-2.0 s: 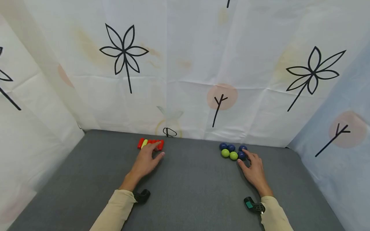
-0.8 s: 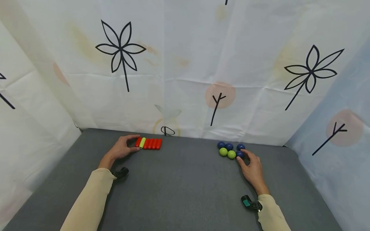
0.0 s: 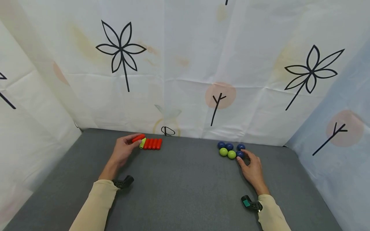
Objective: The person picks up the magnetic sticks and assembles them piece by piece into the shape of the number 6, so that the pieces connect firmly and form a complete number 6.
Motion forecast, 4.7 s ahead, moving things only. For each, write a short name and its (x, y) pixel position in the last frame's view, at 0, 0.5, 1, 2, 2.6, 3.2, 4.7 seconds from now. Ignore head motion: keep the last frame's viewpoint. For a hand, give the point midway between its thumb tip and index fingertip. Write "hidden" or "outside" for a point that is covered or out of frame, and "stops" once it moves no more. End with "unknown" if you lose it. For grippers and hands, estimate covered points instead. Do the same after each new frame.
red magnetic stick: (138, 138) (157, 143) (175, 156) (174, 157) (181, 157) (192, 151) (193, 153)
blue magnetic ball: (240, 155) (240, 155) (240, 154) (205, 152) stops
left hand: (139, 138) (157, 144) (176, 158) (174, 158) (181, 158) (193, 151) (189, 153)
right hand: (240, 155) (240, 155) (241, 154) (204, 153) stops

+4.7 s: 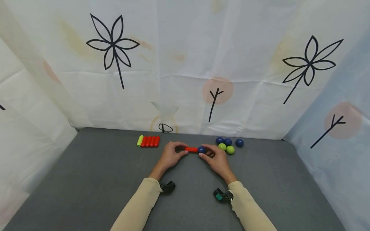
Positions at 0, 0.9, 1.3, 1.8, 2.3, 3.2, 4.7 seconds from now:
lime green magnetic ball: (230, 150) (230, 150) (230, 150) (230, 150) (231, 150) (229, 148) (195, 161)
right hand: (200, 151) (213, 143) (229, 144) (229, 150) (229, 150) (228, 148) (192, 163)

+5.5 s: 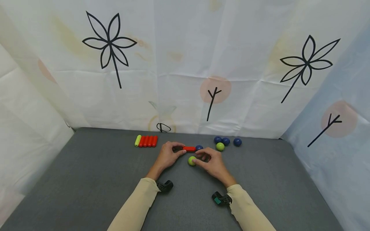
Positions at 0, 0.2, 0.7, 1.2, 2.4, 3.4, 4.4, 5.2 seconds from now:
lime green magnetic ball: (192, 161) (192, 161) (192, 161) (192, 161) (181, 147) stops
left hand: (185, 149) (185, 150) (186, 151) (186, 151) (180, 148) (181, 150) (134, 137) (133, 138)
right hand: (194, 158) (199, 153) stops

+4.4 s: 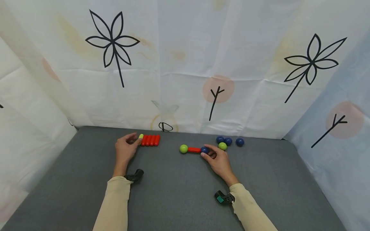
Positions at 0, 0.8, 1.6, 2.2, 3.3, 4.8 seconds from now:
red magnetic stick: (195, 150) (195, 150) (195, 150) (194, 150) (192, 147) (191, 139)
blue magnetic ball: (205, 151) (205, 151) (204, 151) (204, 151) (202, 148) (201, 140)
lime green magnetic ball: (184, 149) (184, 149) (184, 148) (184, 148) (182, 145) (181, 138)
lime green magnetic stick: (140, 139) (139, 139) (160, 134) (176, 152) (181, 154) (181, 147)
left hand: (136, 136) (135, 137) (156, 134) (173, 152) (180, 154) (179, 146)
right hand: (202, 151) (202, 151) (202, 151) (202, 151) (200, 147) (199, 139)

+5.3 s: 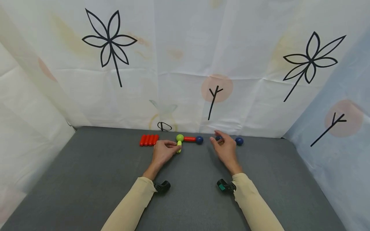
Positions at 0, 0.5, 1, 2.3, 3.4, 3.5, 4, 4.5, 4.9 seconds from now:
blue magnetic ball: (239, 141) (239, 141) (239, 141) (191, 156) (185, 159) (185, 159) (180, 159) (179, 157) (178, 157)
right hand: (213, 135) (237, 139) (237, 138) (189, 157) (183, 160) (182, 160) (187, 156) (199, 142) (198, 139)

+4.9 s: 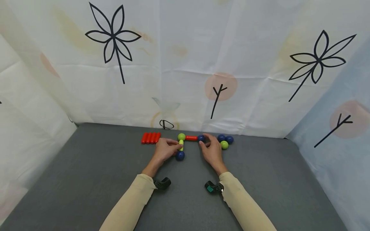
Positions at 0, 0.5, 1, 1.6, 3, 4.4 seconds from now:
red magnetic stick: (145, 138) (145, 138) (145, 138) hidden (164, 136) (178, 164)
left hand: (180, 146) (180, 146) (180, 146) (143, 131) (162, 136) (177, 162)

